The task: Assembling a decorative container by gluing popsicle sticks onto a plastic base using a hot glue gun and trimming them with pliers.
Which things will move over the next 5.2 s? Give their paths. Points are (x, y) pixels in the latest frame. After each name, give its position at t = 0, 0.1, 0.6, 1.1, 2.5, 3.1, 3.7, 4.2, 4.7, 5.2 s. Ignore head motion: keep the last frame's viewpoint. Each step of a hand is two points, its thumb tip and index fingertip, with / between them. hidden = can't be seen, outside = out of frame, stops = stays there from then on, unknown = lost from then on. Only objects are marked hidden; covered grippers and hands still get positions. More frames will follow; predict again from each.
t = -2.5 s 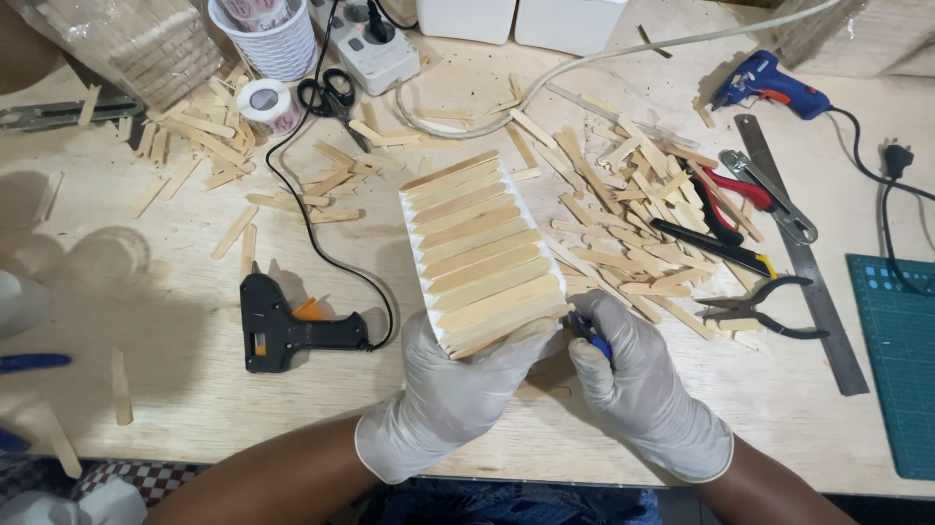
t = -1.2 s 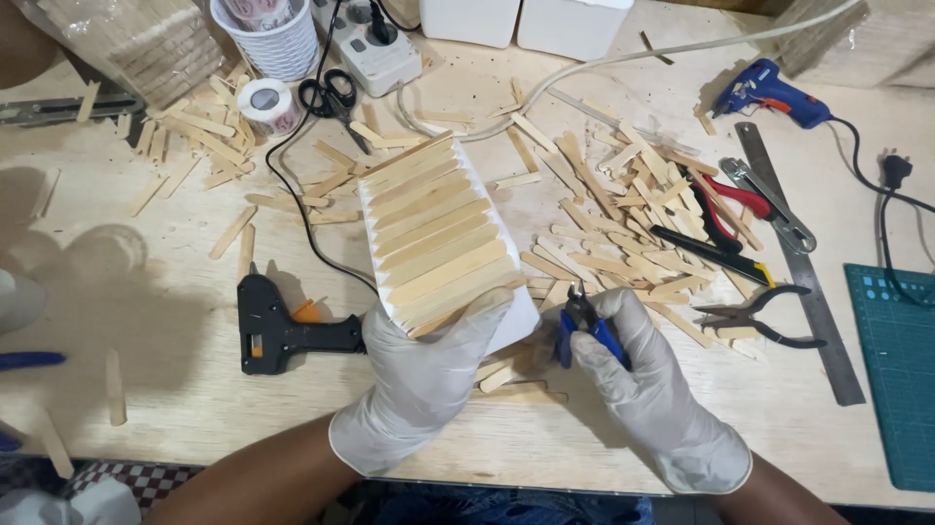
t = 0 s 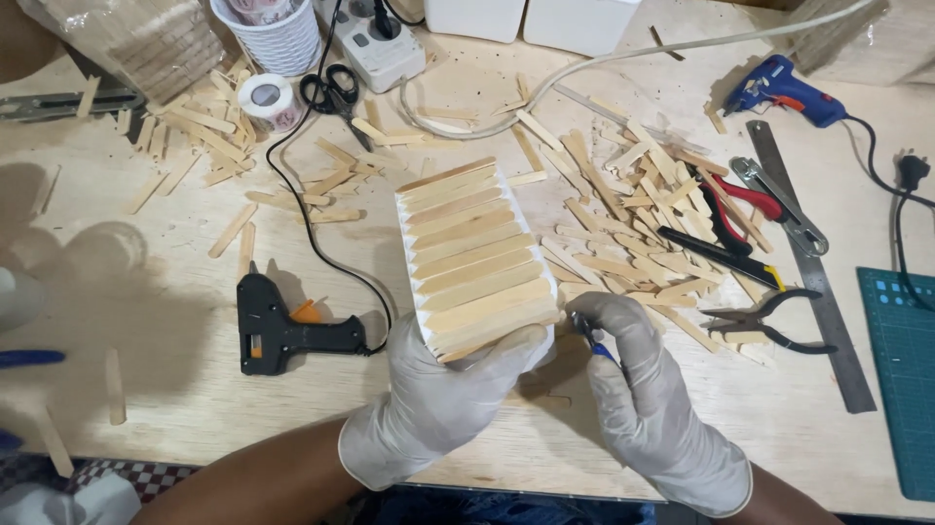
white plastic container clad with popsicle sticks: (476, 260) (480, 263) (481, 266) (478, 267) (484, 271) (486, 278) (485, 272) (483, 271) (440, 241) (469, 255)
blue-handled cutting pliers: (593, 340) (590, 343) (589, 347) (588, 348) (591, 350) (593, 356) (588, 350) (596, 351) (543, 389) (569, 379)
left hand: (543, 335)/(529, 297) (545, 335)/(527, 297) (551, 335)/(532, 297) (548, 337)/(528, 293) (553, 340)/(537, 303) (551, 350)/(535, 299) (552, 344)/(532, 295) (546, 338)/(523, 289) (504, 285)/(485, 249) (542, 332)/(525, 291)
right hand: (602, 364)/(585, 307) (595, 367)/(582, 307) (592, 366)/(576, 307) (594, 369)/(574, 319) (588, 363)/(568, 335) (587, 363)/(568, 330) (577, 364)/(569, 332) (572, 364)/(579, 337) (525, 406)/(541, 355) (583, 331)/(588, 300)

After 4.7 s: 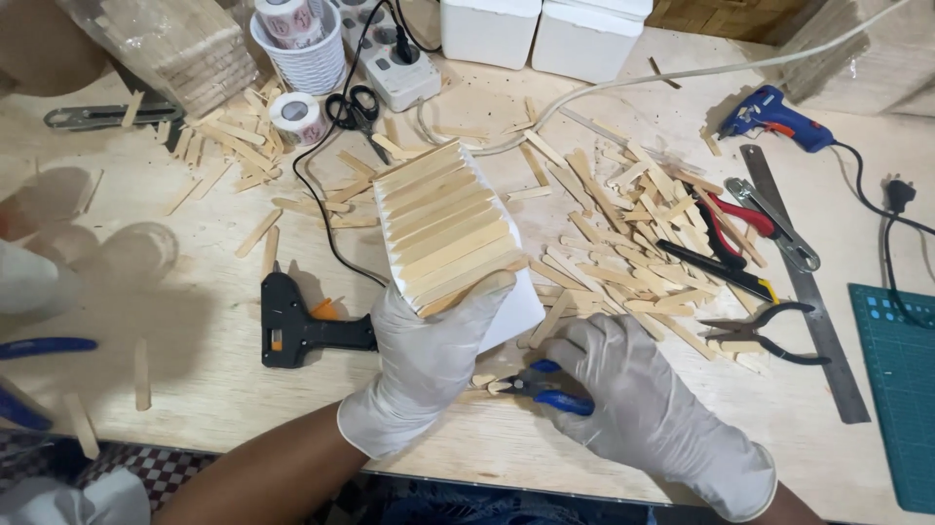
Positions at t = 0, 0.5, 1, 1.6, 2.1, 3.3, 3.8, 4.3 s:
white plastic container clad with popsicle sticks: (456, 238) (482, 252) (493, 251) (502, 244) (450, 220) (440, 235) stops
blue-handled cutting pliers: (546, 388) (571, 378) stops
left hand: (513, 281)/(496, 247) (547, 324)/(532, 286) (555, 334)/(544, 306) (554, 324)/(538, 295) (536, 264)/(474, 288) (708, 365)/(645, 336) (703, 380)/(645, 354) (676, 335)/(668, 307)
right hand: (529, 404)/(545, 356) (584, 325)/(590, 298) (572, 320)/(590, 317) (570, 315)/(588, 311) (802, 197)/(630, 183) (639, 291)/(606, 241) (649, 307)/(628, 249) (664, 320)/(665, 249)

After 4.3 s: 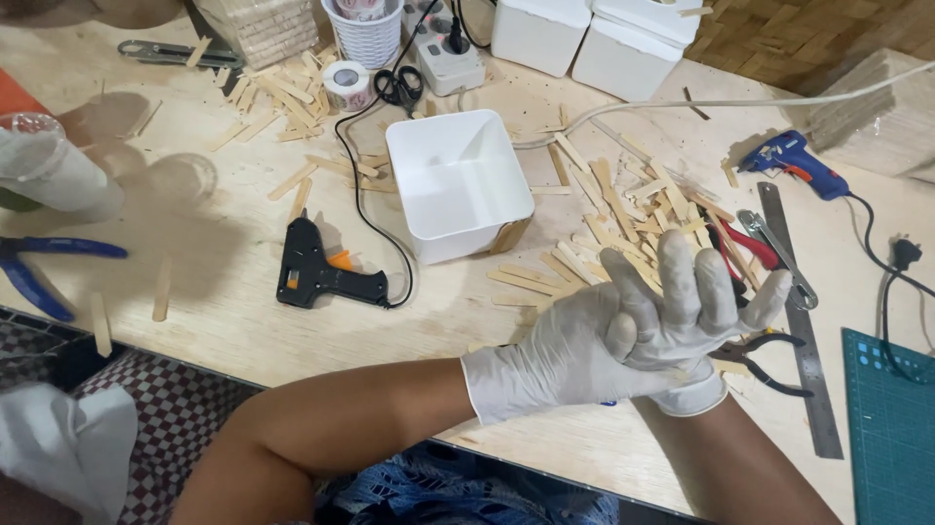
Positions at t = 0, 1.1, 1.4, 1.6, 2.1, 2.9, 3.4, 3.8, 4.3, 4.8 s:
white plastic container clad with popsicle sticks: (459, 184) (459, 184) (458, 180) (458, 171) (500, 188) (505, 227) (508, 229) (523, 215) (516, 216) (513, 212)
blue-handled cutting pliers: (556, 356) (556, 356) (556, 356) (551, 359) (617, 339) (580, 331) (591, 333) (592, 321) (589, 326) (584, 328)
left hand: (661, 332)/(658, 307) (592, 274)/(545, 260) (512, 271)/(485, 206) (503, 255)/(477, 221) (506, 240)/(519, 202) (517, 317)/(500, 269) (543, 305)/(542, 276) (548, 294)/(545, 260) (543, 305)/(542, 275) (544, 304)/(545, 278)
right hand: (650, 306)/(663, 245) (607, 291)/(617, 261) (561, 432)/(568, 326) (572, 408)/(585, 320) (619, 375)/(626, 319) (599, 371)/(548, 328) (611, 371)/(563, 322) (606, 351)/(564, 334) (600, 355)/(567, 330) (593, 356)/(559, 335)

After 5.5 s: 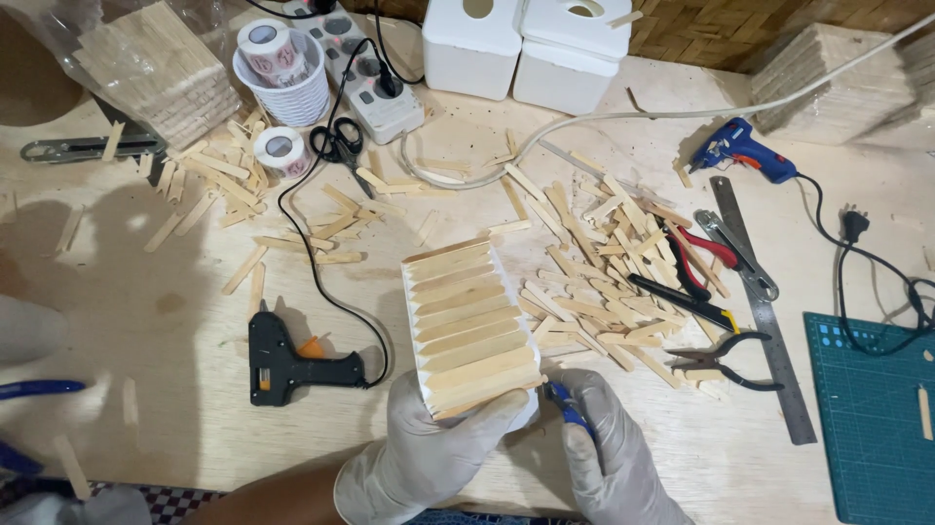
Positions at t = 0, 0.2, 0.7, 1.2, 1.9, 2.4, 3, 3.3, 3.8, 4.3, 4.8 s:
white plastic container clad with popsicle sticks: (470, 330) (473, 331) (483, 343) (480, 336) (472, 341) (466, 339) (477, 354) (473, 351) (469, 348) (436, 322) (440, 239)
blue-handled cutting pliers: (567, 408) (566, 414) (579, 426) (575, 428) (569, 432) (568, 435) (572, 442) (567, 439) (566, 441) (559, 389) (541, 334)
left hand: (523, 397)/(518, 369) (530, 399)/(522, 369) (534, 411)/(528, 378) (531, 411)/(530, 376) (528, 415)/(520, 385) (524, 407)/(514, 377) (530, 435)/(521, 407) (525, 437)/(519, 403) (521, 424)/(512, 396) (487, 383)/(481, 352) (486, 316)/(478, 279)
right hand: (570, 425)/(545, 376) (564, 430)/(545, 401) (563, 425)/(557, 407) (563, 436)/(539, 400) (552, 431)/(565, 420) (552, 439)/(558, 407) (554, 438)/(548, 408) (553, 444)/(544, 397) (553, 448)/(561, 398) (553, 399)/(572, 355) (488, 294)/(488, 249)

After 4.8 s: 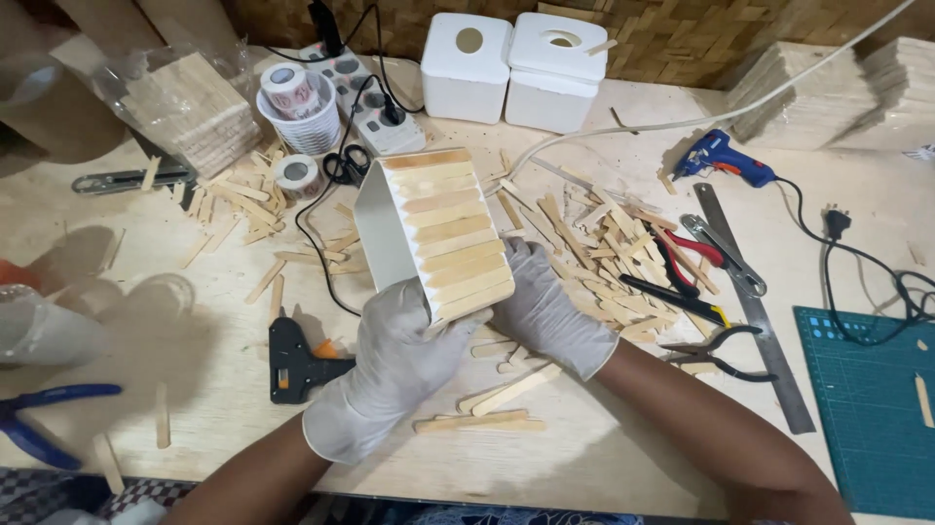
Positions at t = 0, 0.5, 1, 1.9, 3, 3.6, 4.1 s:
white plastic container clad with popsicle sticks: (435, 238) (434, 238) (429, 265) (357, 269) (381, 252) (414, 243) (418, 246)
blue-handled cutting pliers: (526, 317) (499, 250) (499, 250) (499, 250) (475, 277) (511, 213) (522, 218)
left hand: (479, 305)/(470, 272) (489, 315)/(466, 280) (432, 339)/(450, 291) (399, 330)/(419, 317) (425, 333)/(415, 299) (455, 293)/(456, 304) (403, 318)/(414, 293)
right hand: (487, 299)/(485, 257) (498, 321)/(504, 299) (495, 319)/(507, 315) (596, 280)/(595, 244) (488, 308)/(488, 250) (527, 241)/(536, 194) (566, 332)/(577, 279)

